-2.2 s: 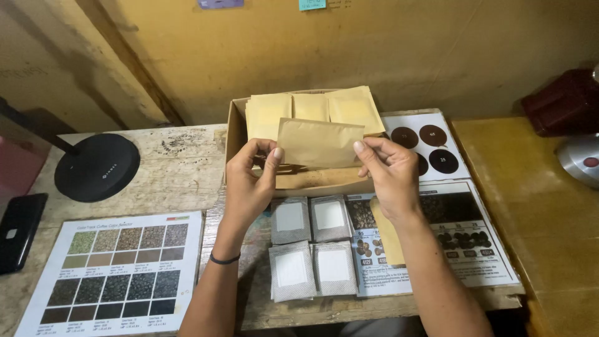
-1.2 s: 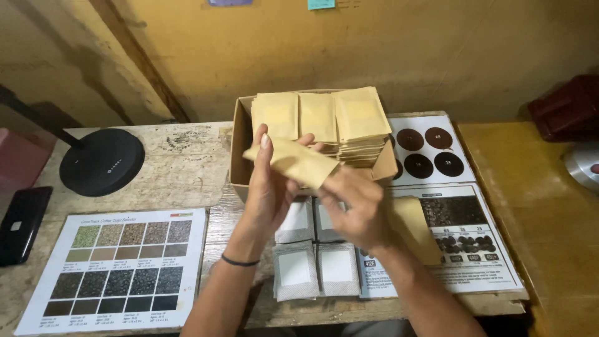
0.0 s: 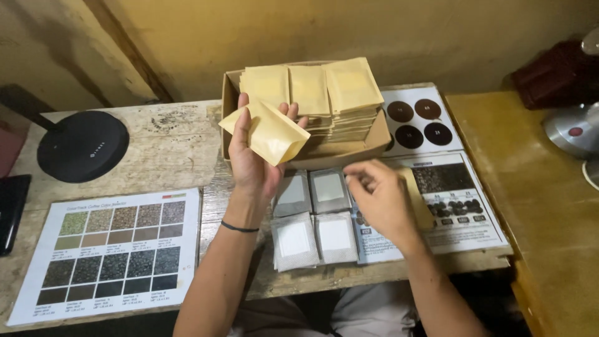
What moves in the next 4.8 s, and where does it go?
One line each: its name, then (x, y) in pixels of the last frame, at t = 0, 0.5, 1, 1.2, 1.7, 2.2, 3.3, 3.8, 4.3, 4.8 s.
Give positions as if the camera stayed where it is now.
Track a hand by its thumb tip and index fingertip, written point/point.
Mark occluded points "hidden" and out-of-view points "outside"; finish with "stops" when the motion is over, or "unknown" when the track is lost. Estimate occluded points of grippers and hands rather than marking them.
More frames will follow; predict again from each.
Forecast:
kraft paper pouch: (268, 132) (272, 132) (273, 132) (274, 132) (271, 131) (253, 126) (259, 121) (266, 126) (268, 127) (272, 129)
white drip coffee sachet: (335, 236) (334, 237) (334, 237) (336, 237) (348, 216) (319, 173) (307, 162) (309, 166) (304, 167) (302, 170)
left hand: (245, 111)/(245, 96) (253, 111)/(250, 90) (254, 111)/(253, 90) (255, 111)/(254, 90) (250, 108)/(251, 88) (229, 103)/(227, 83) (232, 94)/(269, 78) (253, 105)/(237, 80) (251, 105)/(244, 80) (260, 110)/(252, 77)
right hand: (350, 183)/(344, 174) (331, 240)/(351, 220) (331, 240)/(348, 218) (333, 239)/(345, 217) (368, 199)/(366, 196) (318, 171)/(315, 165) (303, 143)/(300, 155) (304, 146)/(301, 157) (299, 163)/(295, 158) (293, 169)/(293, 155)

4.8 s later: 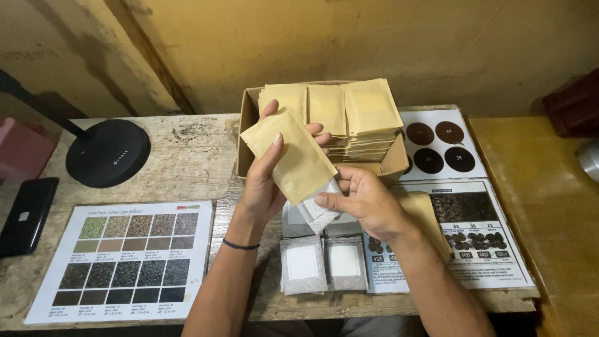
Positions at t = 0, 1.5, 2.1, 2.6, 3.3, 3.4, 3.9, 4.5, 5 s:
kraft paper pouch: (289, 155) (276, 153) (283, 155) (283, 156) (286, 156) (287, 157) (292, 154) (331, 128) (327, 128)
white drip coffee sachet: (317, 199) (304, 186) (299, 191) (298, 191) (299, 190) hidden hidden hidden hidden
left hand: (278, 137)/(273, 103) (257, 132)/(262, 111) (264, 134)/(272, 114) (266, 134)/(276, 115) (272, 135)/(282, 115) (273, 135)/(282, 115) (287, 138)/(307, 116) (335, 162)/(332, 142) (333, 161)/(327, 148)
right hand: (308, 197)/(309, 181) (327, 189)/(313, 186) (314, 185)/(303, 183) (312, 187)/(302, 185) (310, 185)/(307, 181) (315, 183)/(310, 181) (336, 183)/(320, 185) (345, 155)/(349, 169) (345, 154)/(350, 170)

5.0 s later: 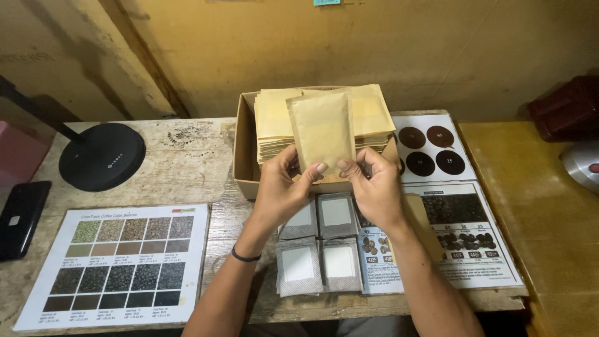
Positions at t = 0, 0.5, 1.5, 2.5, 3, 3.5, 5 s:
kraft paper pouch: (322, 132) (322, 133) (308, 106) (281, 106) (278, 108) (277, 103) (277, 110)
left hand: (328, 164)/(322, 152) (329, 162)/(322, 149) (308, 110)/(291, 105) (293, 113)/(291, 103) (281, 132)/(276, 128) (319, 130)/(318, 111) (411, 270)/(404, 249)
right hand: (339, 158)/(345, 173) (337, 158)/(343, 172) (334, 168)/(340, 174) (334, 167)/(341, 175) (332, 168)/(338, 174) (333, 169)/(340, 173) (434, 267)/(423, 248)

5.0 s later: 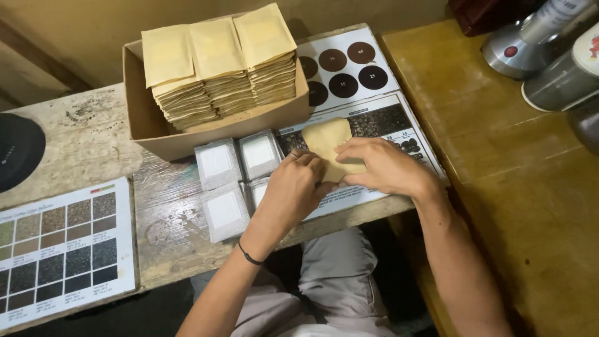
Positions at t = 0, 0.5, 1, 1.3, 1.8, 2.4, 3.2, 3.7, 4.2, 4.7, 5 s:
kraft paper pouch: (332, 149) (304, 138) (218, 55) (159, 62) (149, 75) (160, 78) (163, 87) (168, 88) (163, 92) (145, 101) (179, 76)
left hand: (332, 187)/(324, 169) (299, 149)/(293, 144) (137, 65)/(141, 76) (206, 89)/(195, 74) (201, 108)/(185, 101) (192, 104)/(187, 98) (184, 101)/(187, 105) (198, 105)/(198, 107) (192, 102)/(192, 107) (195, 108)/(192, 110) (133, 87)/(120, 78)
right hand: (347, 177)/(337, 163) (325, 126)/(318, 125) (252, 48)/(255, 63) (203, 82)/(191, 75) (192, 106)/(182, 97) (193, 111)/(188, 96) (197, 103)/(180, 94) (201, 99)/(190, 92) (193, 114)/(189, 92) (200, 113)/(190, 106) (227, 80)/(226, 82)

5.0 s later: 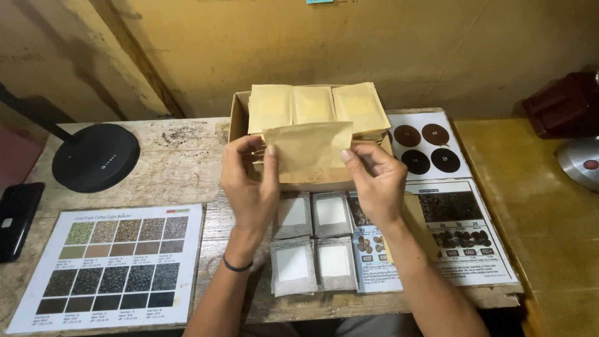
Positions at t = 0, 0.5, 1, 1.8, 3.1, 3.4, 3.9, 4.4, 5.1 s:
kraft paper pouch: (308, 146) (305, 147) (315, 151) (317, 147) (278, 166) (267, 168) (261, 161) (268, 163) (271, 166)
left hand: (267, 147)/(260, 138) (267, 145)/(269, 149) (276, 150)/(278, 152) (277, 153)/(278, 153) (250, 142)/(250, 124) (231, 146)/(244, 127) (237, 144)/(269, 137) (251, 146)/(279, 140) (259, 150)/(286, 142)
right hand: (344, 155)/(341, 156) (343, 153)/(343, 153) (349, 149)/(349, 148) (353, 145)/(352, 146) (297, 201)/(294, 192) (267, 234)/(280, 207) (279, 225)/(279, 203) (347, 188)/(340, 178) (319, 223)/(345, 206)

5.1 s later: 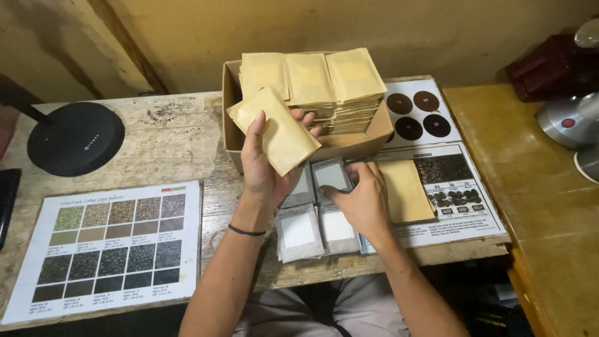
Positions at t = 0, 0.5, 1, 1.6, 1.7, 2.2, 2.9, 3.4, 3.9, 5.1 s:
kraft paper pouch: (275, 130) (255, 122) (247, 121) (262, 124) (265, 124) (271, 125) (273, 128) (269, 124) (269, 120) (297, 105)
white drip coffee sachet: (331, 177) (341, 171) (313, 141) (324, 155) (321, 156) (318, 164) (317, 168) (311, 163) (311, 164) (353, 138)
left hand: (263, 113)/(288, 106) (228, 99)/(257, 90) (220, 105)/(210, 88) (228, 104)/(250, 84) (230, 105)/(253, 86) (229, 102)/(274, 86) (245, 110)/(239, 92) (240, 102)/(256, 80) (241, 97)/(274, 78) (274, 114)/(238, 84)
right hand: (323, 188)/(347, 171) (338, 165)/(340, 152) (316, 114)/(310, 119) (327, 126)/(319, 135) (326, 128)/(317, 138) (318, 134)/(309, 142) (316, 138)/(311, 147) (309, 152)/(307, 144) (307, 153)/(308, 145) (325, 141)/(334, 129)

